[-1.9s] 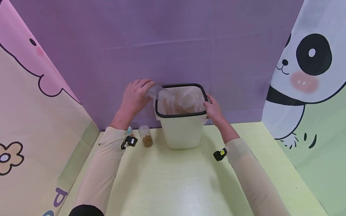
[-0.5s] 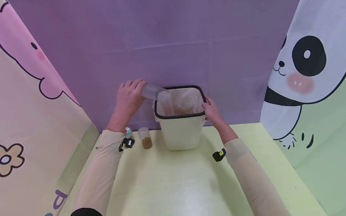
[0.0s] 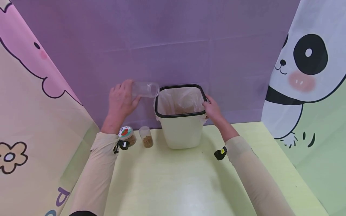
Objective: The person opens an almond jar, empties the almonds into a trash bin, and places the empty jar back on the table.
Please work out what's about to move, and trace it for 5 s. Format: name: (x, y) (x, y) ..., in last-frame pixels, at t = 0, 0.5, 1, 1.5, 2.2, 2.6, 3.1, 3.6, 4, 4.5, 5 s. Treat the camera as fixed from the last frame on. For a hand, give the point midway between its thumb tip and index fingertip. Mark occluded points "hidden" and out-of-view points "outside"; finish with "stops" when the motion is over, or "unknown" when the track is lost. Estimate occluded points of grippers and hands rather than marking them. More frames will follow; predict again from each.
clear plastic jar: (145, 89) (123, 83) (112, 91) (102, 102) (94, 125) (97, 134) (100, 145) (104, 150) stops
left hand: (134, 89) (123, 91) (115, 100) (106, 111) (98, 130) (101, 138) (103, 147) (105, 152) (106, 153) (105, 162) (115, 165)
right hand: (198, 98) (198, 98) (204, 98) (211, 113) (205, 137) (203, 145) (204, 152) (204, 155) (202, 157) (200, 158) (197, 159)

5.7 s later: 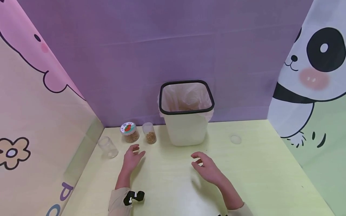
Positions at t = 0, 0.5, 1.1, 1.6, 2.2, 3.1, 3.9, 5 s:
clear plastic almond jar: (150, 134) (150, 134) (150, 133) (149, 133) (149, 135) (154, 146) (174, 154) (186, 155)
translucent screw lid: (148, 126) (148, 126) (148, 126) (148, 126) (149, 129) (157, 141) (183, 151) (198, 152)
left hand: (137, 147) (139, 139) (146, 135) (148, 136) (148, 138) (151, 148) (167, 154) (177, 155)
right hand: (186, 158) (175, 161) (167, 160) (169, 162) (177, 161) (194, 152) (189, 148) (190, 149)

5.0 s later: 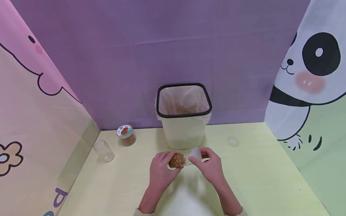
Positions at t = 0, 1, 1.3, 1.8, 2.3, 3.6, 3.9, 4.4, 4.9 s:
clear plastic almond jar: (184, 158) (182, 159) (182, 161) (179, 161) stops
left hand: (174, 158) (172, 160) (173, 161) (171, 161) (170, 162) stops
right hand: (188, 152) (187, 154) (187, 155) (187, 152) (186, 157) (186, 157) (187, 155) (189, 159) (187, 159)

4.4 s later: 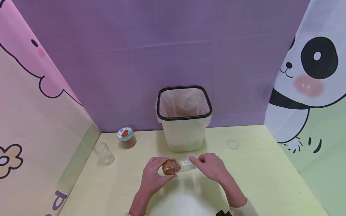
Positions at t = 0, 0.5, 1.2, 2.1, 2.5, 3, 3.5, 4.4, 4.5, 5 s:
clear plastic almond jar: (178, 165) (179, 165) (180, 167) (180, 168) (180, 168) (180, 168) (178, 168) (172, 168) stops
translucent screw lid: (192, 162) (193, 162) (195, 164) (194, 165) (194, 166) (195, 166) (198, 165) (234, 148) (236, 147) (250, 144)
left hand: (168, 166) (169, 166) (170, 167) (170, 169) (170, 169) (170, 168) (168, 168) (163, 169) stops
right hand: (190, 161) (187, 161) (191, 162) (189, 160) (189, 163) (187, 164) (191, 162) (226, 146) (230, 144) (242, 142)

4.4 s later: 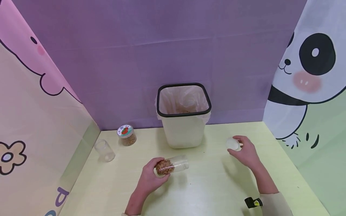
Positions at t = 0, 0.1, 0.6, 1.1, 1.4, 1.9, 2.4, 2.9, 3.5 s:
clear plastic almond jar: (172, 165) (171, 165) (169, 164) (166, 163) (166, 164) (165, 164) (164, 164) (163, 163) (160, 160)
translucent screw lid: (233, 145) (235, 143) (249, 140) (247, 141) (246, 141) (244, 142) (244, 143) (244, 142) hidden
left hand: (163, 166) (163, 165) (161, 164) (159, 163) (158, 164) (157, 164) (156, 164) (155, 164) (151, 161)
right hand: (225, 142) (229, 141) (241, 139) (239, 139) (239, 140) (238, 142) (239, 138) (230, 111) (210, 94)

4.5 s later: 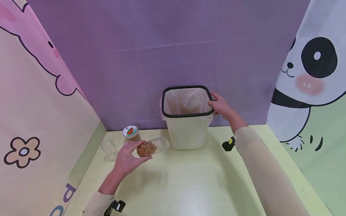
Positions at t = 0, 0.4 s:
clear plastic almond jar: (153, 147) (148, 132)
left hand: (144, 149) (139, 134)

